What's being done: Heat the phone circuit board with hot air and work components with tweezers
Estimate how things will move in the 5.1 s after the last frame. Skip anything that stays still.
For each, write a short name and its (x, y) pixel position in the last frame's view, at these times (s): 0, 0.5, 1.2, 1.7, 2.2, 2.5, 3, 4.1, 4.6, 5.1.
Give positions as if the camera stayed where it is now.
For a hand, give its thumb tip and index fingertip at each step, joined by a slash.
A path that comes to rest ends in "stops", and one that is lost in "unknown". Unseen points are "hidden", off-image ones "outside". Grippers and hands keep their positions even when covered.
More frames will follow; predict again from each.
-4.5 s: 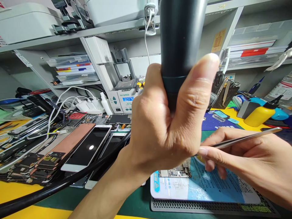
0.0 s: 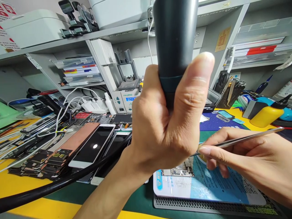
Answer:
black hot air gun: hidden (174, 69) (175, 69) (179, 68) (181, 69) (178, 68) (79, 24) (109, 28) (112, 37) (114, 28)
metal tweezers: (235, 141) (236, 141) (236, 140) (237, 140) (239, 139) (238, 140) (242, 133) (280, 114) outside outside
right hand: (201, 152)/(207, 161) (201, 150)/(207, 162) (202, 150)/(207, 161) (203, 152)/(208, 161) (204, 152)/(213, 165) (202, 149)/(209, 163) (212, 137)/(228, 162) (245, 121)/(276, 147) (267, 110)/(265, 124) (268, 112)/(268, 120)

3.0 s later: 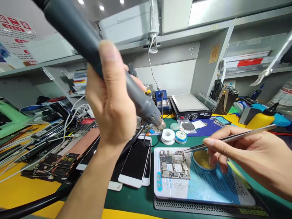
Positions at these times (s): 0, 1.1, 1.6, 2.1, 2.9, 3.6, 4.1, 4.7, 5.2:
black hot air gun: (97, 56) (115, 48) (118, 54) (119, 49) (122, 55) stops
metal tweezers: (228, 139) (256, 123) (273, 115) (270, 118) (241, 139) (237, 140) (235, 140) (239, 140) (234, 141)
left hand: (102, 44)/(138, 73) (116, 34)/(107, 34) (121, 41)/(114, 41) (134, 36)/(127, 37) (147, 166)/(153, 139) (150, 177)/(159, 152) (195, 170)/(194, 144) (208, 171)/(199, 147) (206, 168)/(201, 147)
right hand: (204, 142)/(219, 165) (230, 128)/(255, 151) (246, 120)/(247, 131) (247, 121)/(250, 128) (228, 145)/(229, 146) (227, 146)/(228, 148) (225, 145)/(225, 148) (229, 144)/(228, 147) (225, 144)/(223, 147)

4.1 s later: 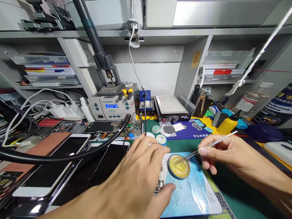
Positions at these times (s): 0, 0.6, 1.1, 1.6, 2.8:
metal tweezers: (208, 147) (212, 147) (207, 148) (214, 146) (184, 154)
left hand: (170, 183)/(171, 153) (182, 183)/(176, 155) (181, 179)/(178, 155) (161, 175)/(166, 144) (124, 199)/(133, 164)
right hand: (200, 152)/(200, 154) (203, 152)/(202, 153) (199, 152)/(198, 154) (204, 150)/(203, 153) (171, 162)/(174, 162)

